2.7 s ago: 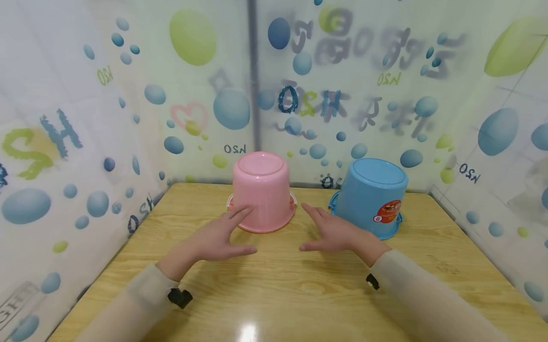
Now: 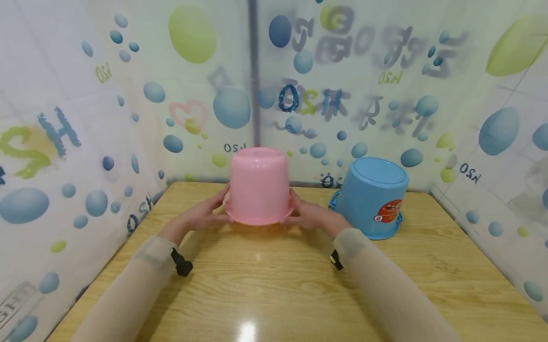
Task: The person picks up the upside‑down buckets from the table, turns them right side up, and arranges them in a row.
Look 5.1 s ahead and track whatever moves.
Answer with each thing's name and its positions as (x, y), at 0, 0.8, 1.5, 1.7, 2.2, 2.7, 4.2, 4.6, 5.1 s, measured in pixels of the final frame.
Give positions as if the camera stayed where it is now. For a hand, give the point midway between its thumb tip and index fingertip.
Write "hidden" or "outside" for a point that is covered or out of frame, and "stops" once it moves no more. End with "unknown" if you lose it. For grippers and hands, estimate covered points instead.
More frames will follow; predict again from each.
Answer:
pink plastic bucket: (259, 187) (260, 179) (259, 169) (259, 169) (260, 173) (260, 182) (259, 186) (260, 186) (260, 190)
left hand: (228, 199) (226, 196) (224, 189) (224, 185) (224, 183) (223, 187) (217, 186) (218, 180) (219, 172)
right hand: (280, 202) (281, 197) (284, 192) (283, 191) (284, 186) (289, 184) (289, 181) (292, 175) (292, 170)

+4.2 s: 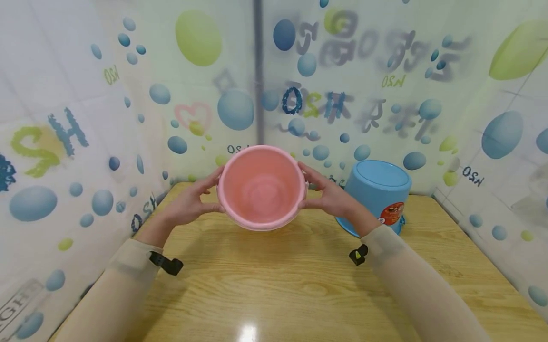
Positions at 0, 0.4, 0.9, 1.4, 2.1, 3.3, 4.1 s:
left hand: (221, 187) (222, 181) (222, 173) (224, 167) (221, 165) (219, 163) (206, 152)
right hand: (292, 183) (296, 177) (295, 172) (293, 168) (290, 165) (289, 161) (303, 167)

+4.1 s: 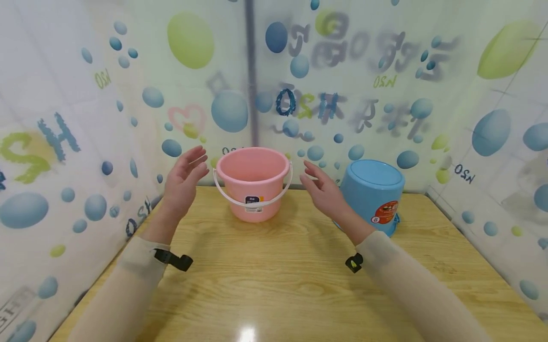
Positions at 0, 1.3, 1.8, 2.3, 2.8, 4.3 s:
blue plastic bucket: (370, 199) (370, 199) (370, 199) (370, 199) (368, 199) (365, 189)
left hand: (200, 155) (305, 222) (320, 230) (330, 219) (336, 211) (330, 200)
right hand: (297, 168) (350, 223) (375, 233) (398, 227) (393, 227) (389, 212)

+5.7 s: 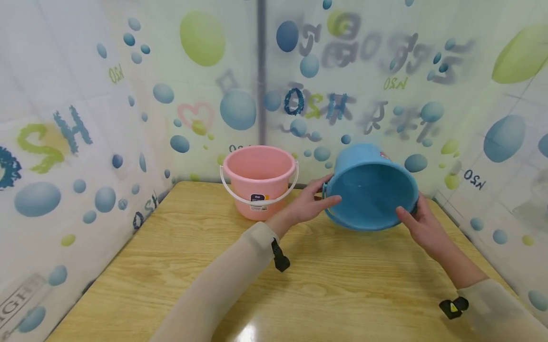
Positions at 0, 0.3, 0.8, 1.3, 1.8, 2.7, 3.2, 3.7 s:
blue plastic bucket: (370, 187) (368, 195) (372, 189) (370, 192) (367, 193) (358, 202) (356, 202) (354, 197)
left hand: (333, 185) (332, 185) (331, 187) (329, 183) (328, 179) (324, 180) (321, 178) (321, 173)
right hand: (397, 195) (399, 193) (405, 192) (401, 194) (400, 193) (392, 192) (387, 188) (386, 184)

